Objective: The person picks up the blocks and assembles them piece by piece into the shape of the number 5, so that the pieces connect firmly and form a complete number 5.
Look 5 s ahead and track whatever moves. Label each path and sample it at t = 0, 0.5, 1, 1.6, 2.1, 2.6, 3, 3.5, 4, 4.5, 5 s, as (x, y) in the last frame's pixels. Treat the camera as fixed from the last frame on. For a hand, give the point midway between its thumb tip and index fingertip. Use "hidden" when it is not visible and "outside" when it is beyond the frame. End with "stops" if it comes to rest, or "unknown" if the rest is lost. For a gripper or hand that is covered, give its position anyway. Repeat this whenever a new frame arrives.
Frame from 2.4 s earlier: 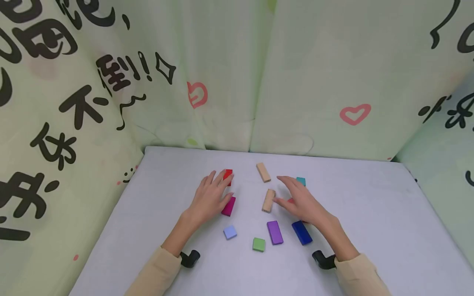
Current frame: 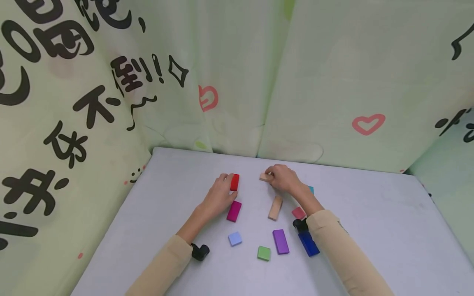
red rectangular block: (234, 183) (234, 183) (234, 182) (234, 183) (237, 182) (245, 182) (250, 181) (253, 182) stops
left hand: (241, 183) (241, 180) (242, 180) (243, 181) (245, 182) (253, 181) (258, 182) (262, 182) stops

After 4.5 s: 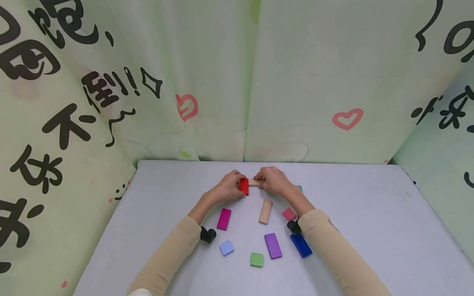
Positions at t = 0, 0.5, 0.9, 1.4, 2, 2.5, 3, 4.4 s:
magenta rectangular block: (224, 219) (224, 219) (224, 219) (224, 219) (224, 219) (225, 219) (226, 219) (241, 206)
left hand: (252, 186) (252, 186) (250, 185) (242, 196) (237, 211) (234, 218) (234, 217) (249, 204)

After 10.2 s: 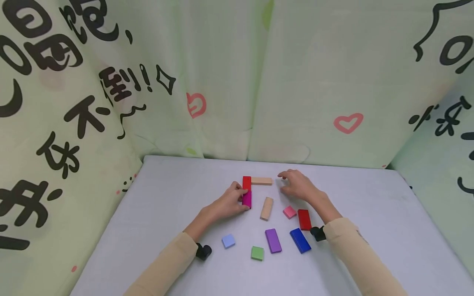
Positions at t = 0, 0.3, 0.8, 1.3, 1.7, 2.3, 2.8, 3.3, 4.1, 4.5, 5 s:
teal square block: hidden hidden (298, 189) (297, 189) (295, 189) (287, 186) (281, 183) (277, 182) stops
right hand: (285, 182) (291, 184) (299, 188) (300, 189) (298, 188) (290, 184) (285, 181) (281, 180) (279, 180) (279, 180) (281, 184)

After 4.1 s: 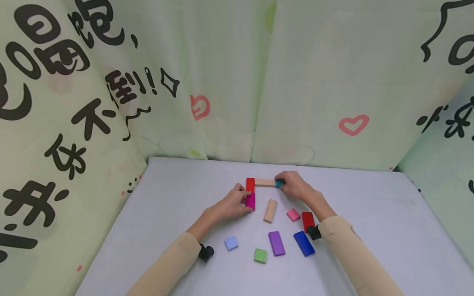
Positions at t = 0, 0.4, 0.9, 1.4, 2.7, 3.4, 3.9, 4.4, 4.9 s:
right hand: (283, 183) (283, 182) (284, 186) (281, 198) (273, 209) (269, 205) stops

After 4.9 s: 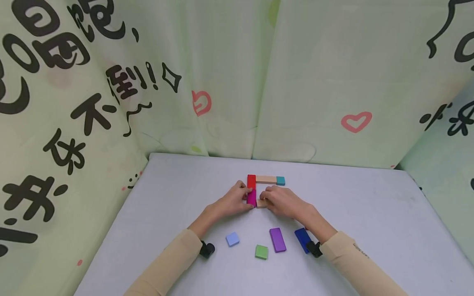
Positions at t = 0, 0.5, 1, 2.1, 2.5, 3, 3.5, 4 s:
right hand: (269, 201) (269, 201) (268, 201) (289, 203) (293, 207) stops

